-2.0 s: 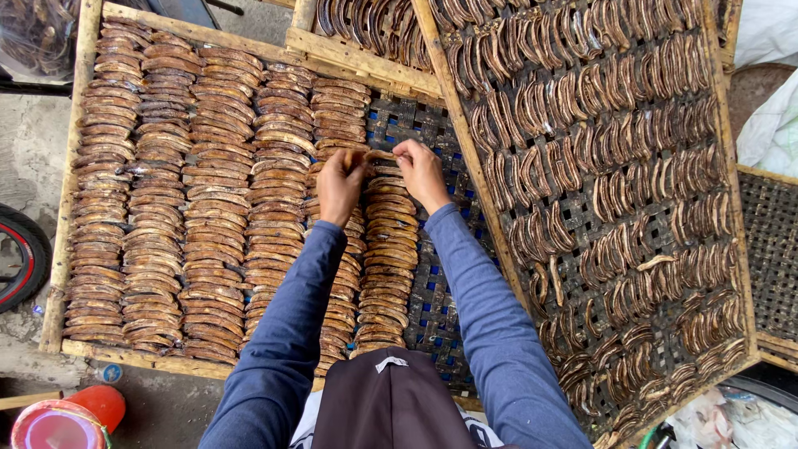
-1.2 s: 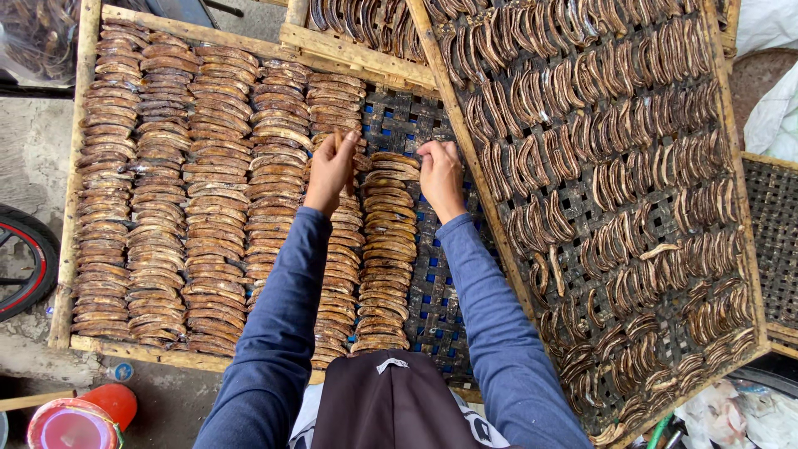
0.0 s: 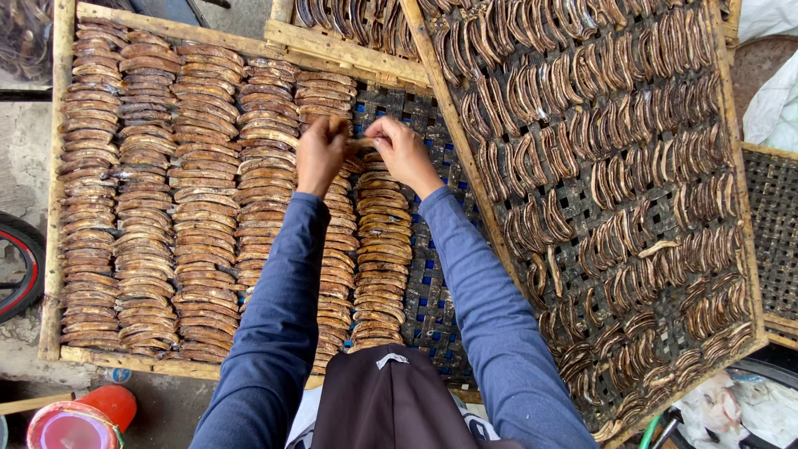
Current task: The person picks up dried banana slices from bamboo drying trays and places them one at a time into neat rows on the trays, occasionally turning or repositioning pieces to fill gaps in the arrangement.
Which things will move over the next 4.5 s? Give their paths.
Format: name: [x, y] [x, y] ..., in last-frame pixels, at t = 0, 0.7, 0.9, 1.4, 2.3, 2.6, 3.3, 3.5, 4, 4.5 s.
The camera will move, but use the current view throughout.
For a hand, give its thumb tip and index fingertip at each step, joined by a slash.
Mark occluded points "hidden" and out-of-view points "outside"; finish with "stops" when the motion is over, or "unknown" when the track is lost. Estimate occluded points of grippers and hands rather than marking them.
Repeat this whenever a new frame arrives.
brown dried banana slice: [360, 143] [386, 150] hidden hidden hidden hidden hidden hidden hidden hidden
curved golden banana slice: hidden hidden [354, 159] [377, 150] [384, 138] [379, 127] [385, 142] [382, 142] hidden hidden
small bunch of dried banana slices: [335, 125] [342, 134] [343, 137] [344, 136] [348, 146] [346, 144] [351, 150] [352, 152] [360, 139] [381, 116]
left hand: [345, 128]/[346, 129] [355, 146]/[348, 136] [342, 131]/[361, 132] [356, 137]/[359, 138] [368, 145]/[365, 137] [364, 150]/[357, 144] [360, 142]/[353, 125] [352, 135]/[351, 130] [349, 121]/[354, 120] [379, 101]/[378, 98]
right hand: [375, 140]/[373, 135] [414, 148]/[412, 146] [376, 146]/[378, 132] [393, 129]/[394, 120] [392, 127]/[393, 124] [398, 115]/[398, 107] [422, 148]/[421, 145] [408, 146]/[408, 140] [370, 146]/[381, 121] [385, 134]/[391, 116]

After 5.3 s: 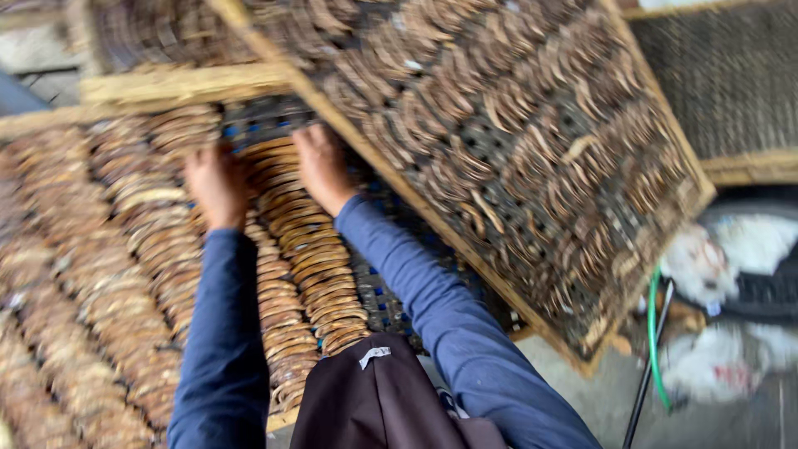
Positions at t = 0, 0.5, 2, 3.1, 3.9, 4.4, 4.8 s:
handful of golden banana slices: hidden hidden [607, 200] [338, 245] [271, 209] [237, 112] [247, 112]
left hand: [230, 157]/[228, 143] [202, 286]/[197, 279] [238, 335]/[236, 335] [330, 234]/[336, 230] [290, 215]/[289, 201] [250, 114]/[233, 93] [250, 111]/[236, 99]
right hand: [303, 143]/[296, 140] [496, 241]/[505, 229] [599, 200]/[601, 191] [340, 279]/[333, 271] [306, 197]/[297, 187] [264, 108]/[263, 98] [271, 112]/[272, 103]

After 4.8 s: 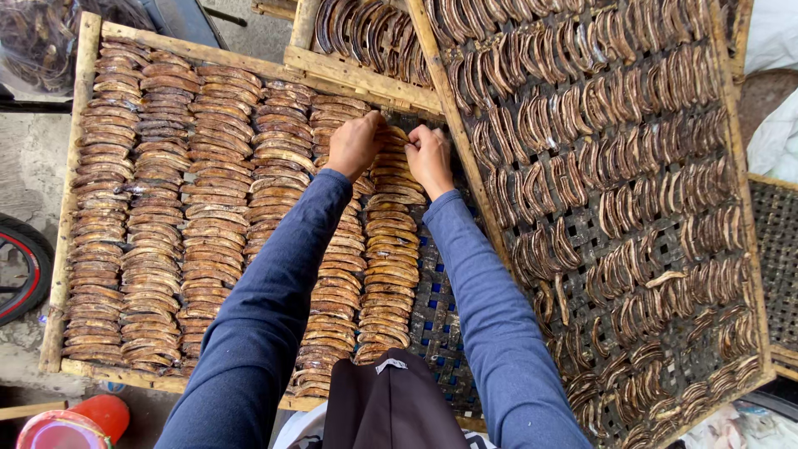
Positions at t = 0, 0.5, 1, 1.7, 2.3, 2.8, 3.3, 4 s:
left hand: [387, 130]/[382, 116] [381, 146]/[380, 116] [370, 120]/[373, 113] [374, 132]/[378, 123] [342, 193]/[343, 184] [256, 272]/[258, 267] [414, 147]/[393, 156] [318, 277]/[319, 278]
right hand: [403, 138]/[408, 131] [410, 140]/[418, 137] [419, 128]/[422, 131] [422, 134]/[413, 125] [443, 301]/[448, 287] [643, 363]/[653, 367] [679, 326]/[703, 311] [689, 316]/[699, 309]

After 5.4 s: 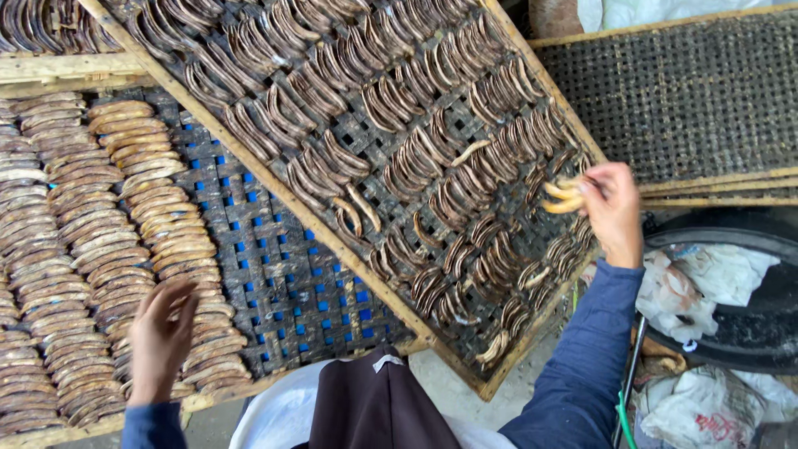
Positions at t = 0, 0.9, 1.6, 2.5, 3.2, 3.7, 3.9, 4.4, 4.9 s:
handful of yellow banana slices: [564, 196] [189, 199] [151, 126] [162, 91] [161, 87] hidden hidden hidden hidden
short dried banana slice: hidden hidden hidden hidden [35, 151] [228, 288] [260, 311] [287, 352] [295, 358]
left hand: [198, 297]/[195, 282] [183, 196]/[193, 184] [140, 113]/[155, 113] [139, 99]/[131, 92] [90, 136]/[93, 129] [246, 271]/[252, 256] [268, 303]/[270, 289] [279, 351]/[278, 341] [269, 360]/[267, 347]
right hand: [582, 185]/[591, 174] [205, 208]/[205, 194] [181, 129]/[181, 118] [202, 93]/[201, 85] [209, 125]/[201, 117] [273, 286]/[269, 276] [306, 300]/[300, 292] [318, 332]/[320, 328] [357, 319]/[361, 311]

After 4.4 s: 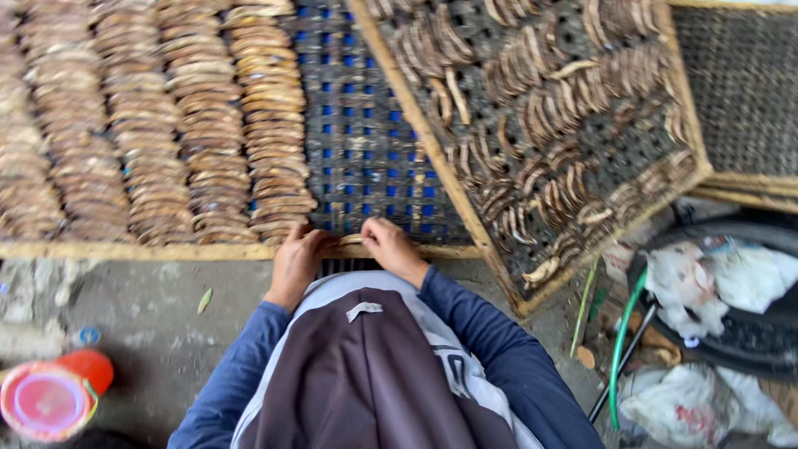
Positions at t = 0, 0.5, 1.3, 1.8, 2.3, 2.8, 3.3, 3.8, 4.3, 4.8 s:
handful of brown banana slices: hidden hidden [559, 183] [562, 181] [569, 177] [602, 199] [410, 206] [339, 198] [351, 222] [343, 221]
left hand: [330, 246]/[330, 236] [318, 252]/[318, 239] [302, 248]/[302, 238] [308, 248]/[308, 237] [310, 254]/[310, 244] [308, 234]/[309, 224] [417, 235]/[436, 199] [352, 197]/[351, 196] [344, 228]/[339, 221] [338, 228]/[337, 223]
right hand: [365, 239]/[368, 236] [409, 233]/[415, 226] [560, 177]/[573, 166] [561, 177]/[573, 172] [567, 171]/[579, 164] [620, 186]/[622, 185] [415, 207]/[409, 195] [348, 212]/[351, 195] [359, 223]/[357, 215] [359, 222]/[345, 210]

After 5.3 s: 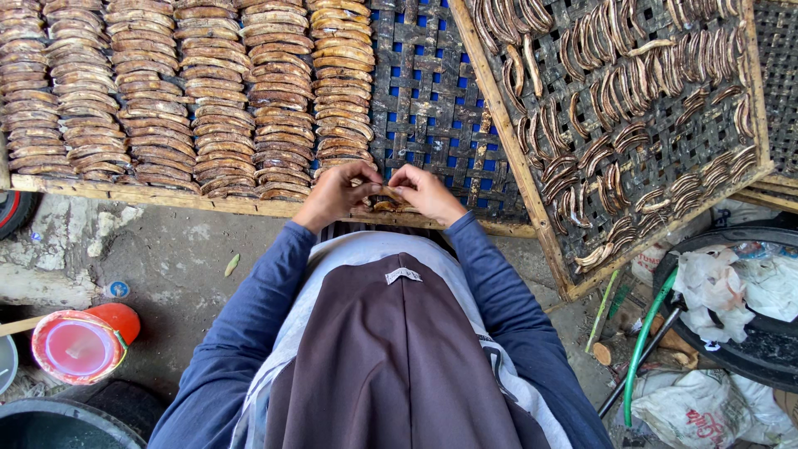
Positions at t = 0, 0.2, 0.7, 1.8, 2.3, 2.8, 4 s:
handful of brown banana slices: [380, 190] [356, 178] [349, 167] [389, 191] [386, 191] [366, 177] [391, 192]
left hand: [377, 187]/[377, 184] [358, 178]/[357, 177] [348, 168]/[346, 167] [385, 182]/[382, 177] [371, 191]/[380, 185] [354, 139]/[373, 143] [366, 186]/[367, 181]
right hand: [393, 190]/[390, 184] [394, 196]/[394, 190] [390, 198]/[389, 190] [404, 190]/[403, 184] [400, 192]/[396, 185] [390, 202]/[395, 182] [526, 190]/[546, 183]

